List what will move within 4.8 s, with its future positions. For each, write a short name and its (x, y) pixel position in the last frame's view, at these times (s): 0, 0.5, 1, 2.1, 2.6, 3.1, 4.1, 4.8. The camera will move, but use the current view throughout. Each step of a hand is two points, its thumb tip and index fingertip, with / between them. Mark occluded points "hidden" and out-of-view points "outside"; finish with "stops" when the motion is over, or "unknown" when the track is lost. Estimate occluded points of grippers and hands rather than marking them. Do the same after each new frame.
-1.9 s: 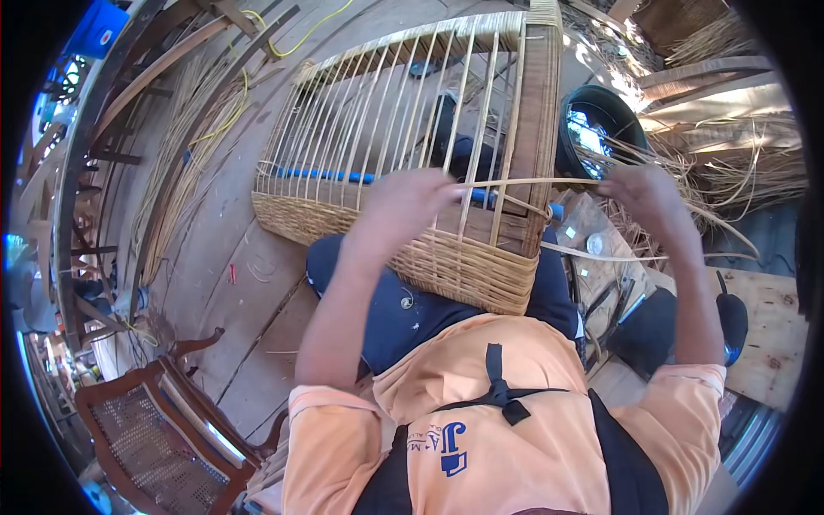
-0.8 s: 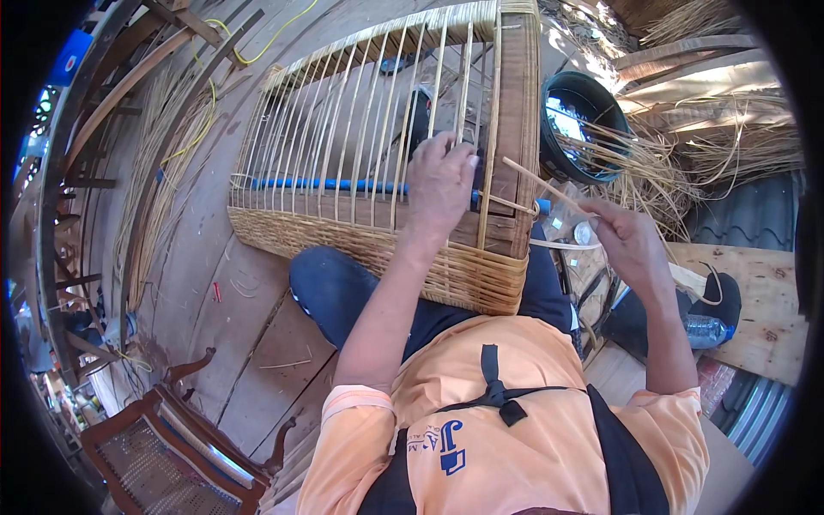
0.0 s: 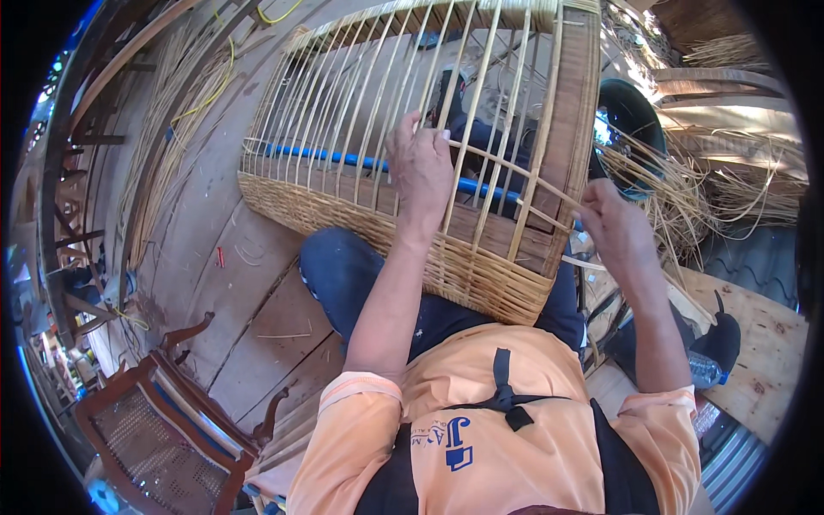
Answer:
wooden frame with woven rattan: (418, 154) (418, 154) (418, 154) (418, 154) (418, 154) (418, 154) (418, 154) (443, 172)
long thin rattan strip: (554, 191) (514, 162) (426, 177) (452, 178) (469, 177) (466, 182) (463, 204) (469, 237)
left hand: (442, 135)/(435, 135) (409, 117)/(406, 124) (182, 235)/(182, 238) (175, 247)/(171, 247) (363, 183)/(357, 182) (344, 182)/(350, 171) (444, 190)/(425, 196) (441, 235)/(433, 229)
right hand: (583, 210)/(593, 202) (604, 206)/(607, 204) (667, 239)/(672, 227) (709, 306)/(712, 297) (733, 318)/(737, 309) (634, 266)/(629, 256) (562, 276)/(551, 262) (583, 292)/(586, 268)

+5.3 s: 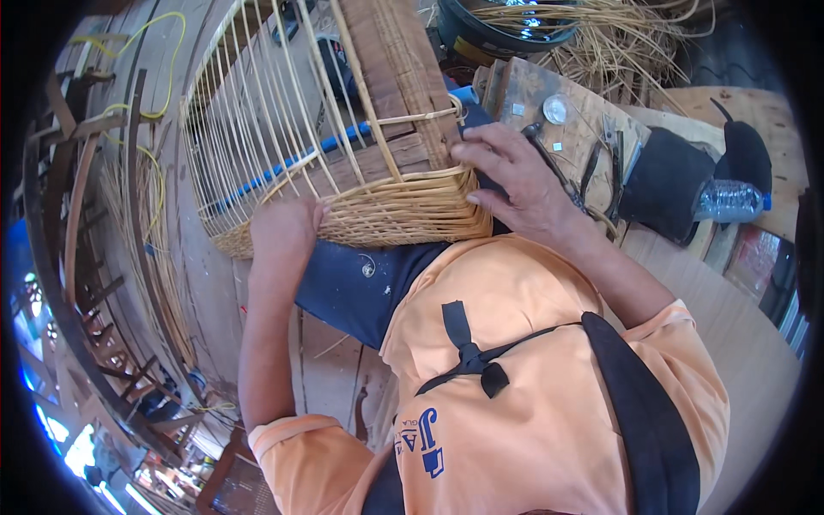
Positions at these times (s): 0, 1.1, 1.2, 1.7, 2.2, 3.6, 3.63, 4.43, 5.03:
wooden frame with woven rattan: (335, 122) (337, 122) (338, 124) (343, 127) (329, 101) (324, 35) (324, 37) (330, 40) (335, 56)
long thin rattan strip: (354, 191) (364, 190) (373, 187) (376, 190) (362, 178) (294, 91) (294, 93) (293, 93) (287, 97)
hammer with black handle: (551, 165) (551, 165) (551, 165) (551, 165) (551, 165) (553, 137) (550, 136) (538, 111) (530, 111)
left hand: (321, 211)/(303, 216) (366, 202)/(345, 211) (386, 190)/(358, 200) (378, 189)/(357, 203) (366, 181)/(345, 196) (363, 109)/(339, 130) (364, 109)/(339, 130) (358, 110)/(337, 132) (364, 113)/(344, 128)
right hand: (477, 199)/(466, 151) (453, 207)/(462, 148) (464, 188)/(462, 147) (455, 155)/(438, 140) (427, 202)/(440, 127) (540, 146)/(523, 149) (534, 144)/(520, 145) (511, 114)/(511, 123) (522, 136)/(530, 143)

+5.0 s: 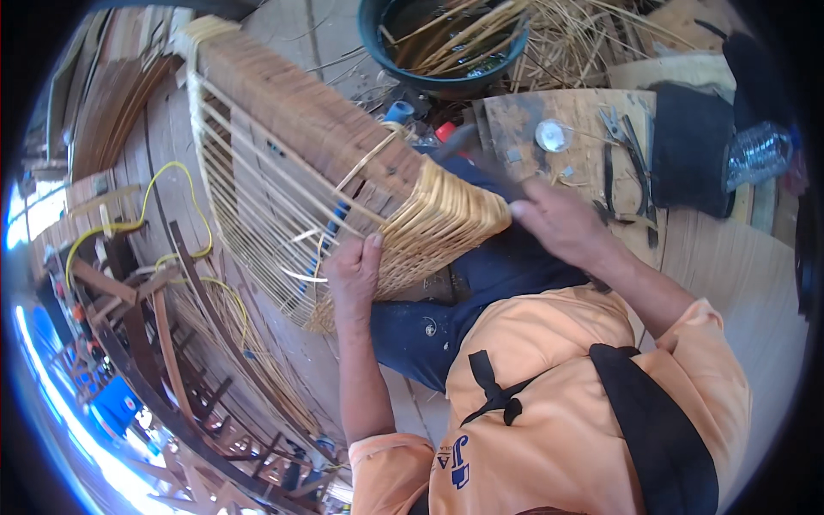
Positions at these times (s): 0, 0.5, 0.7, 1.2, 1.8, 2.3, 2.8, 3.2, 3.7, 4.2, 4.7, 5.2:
wooden frame with woven rattan: (328, 187) (321, 221) (303, 237) (301, 255) (301, 255) (301, 255) (301, 255) (301, 255) (311, 254) (310, 262) (322, 258) (360, 237)
long thin rattan strip: (309, 238) (337, 237) (337, 237) (350, 195) (326, 229) (329, 241) (320, 239) (318, 231) (323, 222) (321, 220) (355, 264) (349, 259)
left hand: (376, 238)/(367, 256) (316, 305)/(304, 300) (329, 286)/(314, 281) (312, 272)/(309, 273) (262, 296)/(269, 299) (270, 291)/(266, 282) (328, 241)/(324, 244) (353, 262)/(351, 266) (349, 254)/(351, 255) (276, 254)/(283, 265) (318, 292)/(330, 300) (319, 285)/(327, 293)
right hand: (521, 209)/(534, 205) (482, 239)/(457, 209) (400, 294)/(367, 277) (417, 242)/(444, 230) (366, 219)/(365, 204) (371, 230)/(352, 218) (384, 226)/(355, 226) (397, 237)/(364, 237) (393, 240)/(366, 236) (356, 266)/(345, 259) (363, 256)/(347, 257) (367, 253)/(351, 257)

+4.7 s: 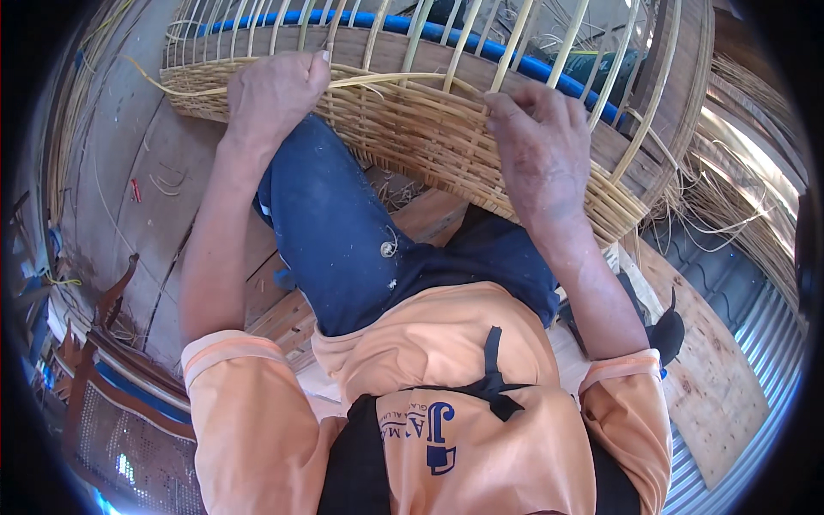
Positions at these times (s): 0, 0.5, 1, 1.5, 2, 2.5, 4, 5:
wooden frame with woven rattan: (444, 51) (442, 82) (453, 47) (434, 43) (450, 9) (504, 27) outside outside
left hand: (323, 56)/(300, 79) (320, 48)/(296, 67) (337, 34)/(306, 47) (322, 25)/(302, 39) (374, 45)/(360, 17) (513, 170)/(515, 114) (501, 170)/(466, 90) (499, 166)/(470, 89)
right hand: (502, 128)/(494, 106) (498, 129)/(486, 107) (573, 245)/(589, 232) (601, 256)/(597, 251) (543, 265)/(541, 259) (556, 252)/(552, 247) (640, 186)/(628, 181) (637, 186)/(632, 185)

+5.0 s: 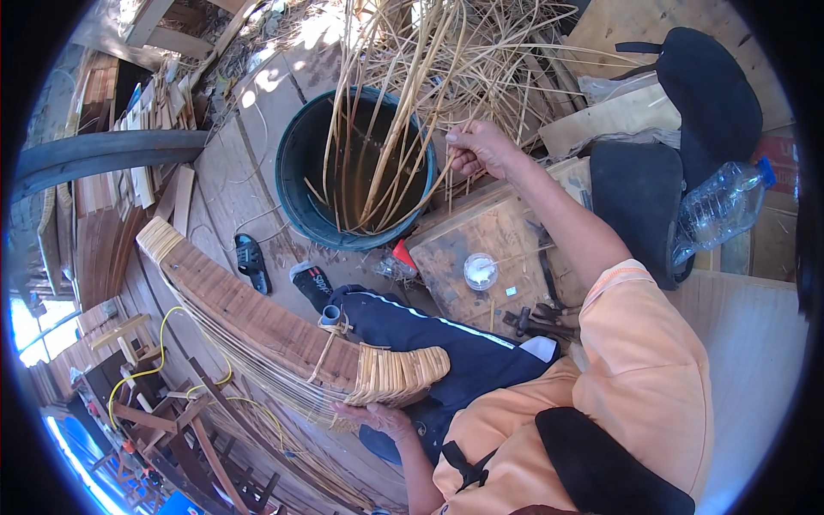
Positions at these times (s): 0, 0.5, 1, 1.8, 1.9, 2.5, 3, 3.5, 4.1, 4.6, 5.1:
wooden frame with woven rattan: (277, 335) (279, 334) (282, 333) (285, 328) (296, 329) (322, 340) stops
straight pale rattan strip: (444, 170) hidden hidden (476, 170) (486, 170) (413, 388) (351, 422) (371, 401) (369, 403) (370, 415) (337, 421)
right hand: (448, 138)/(450, 141) (465, 160)/(468, 160) (463, 178)/(463, 170) (506, 204)/(478, 176) (513, 198)/(495, 187) (393, 453)/(361, 444) (447, 349)/(446, 343) (427, 320)/(428, 309) (427, 333)/(434, 320) (432, 339)/(433, 321) (388, 374)/(391, 360)

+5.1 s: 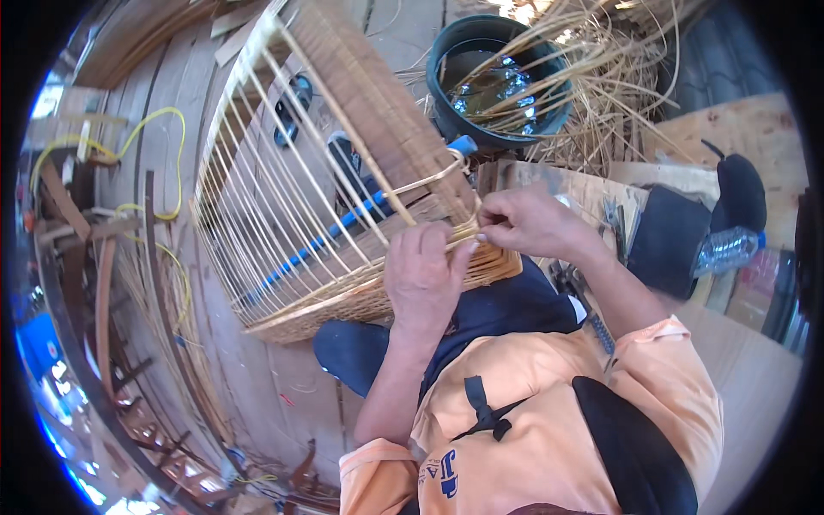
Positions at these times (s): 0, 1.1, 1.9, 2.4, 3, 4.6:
wooden frame with woven rattan: (341, 193) (333, 170) (349, 168) (316, 228) (311, 244) (569, 103)
straight pale rattan strip: (367, 277) (360, 281) (368, 277) (346, 318) (308, 296) (589, 140)
left hand: (470, 250)/(450, 235) (445, 230)/(433, 251) (447, 219)/(434, 238) (316, 315)/(309, 310) (267, 327)/(255, 326) (678, 235)/(683, 162)
right hand: (487, 235)/(493, 224) (482, 216)/(466, 195) (488, 206)/(478, 181) (485, 237)/(479, 191) (485, 198)/(508, 168) (582, 166)/(578, 171)

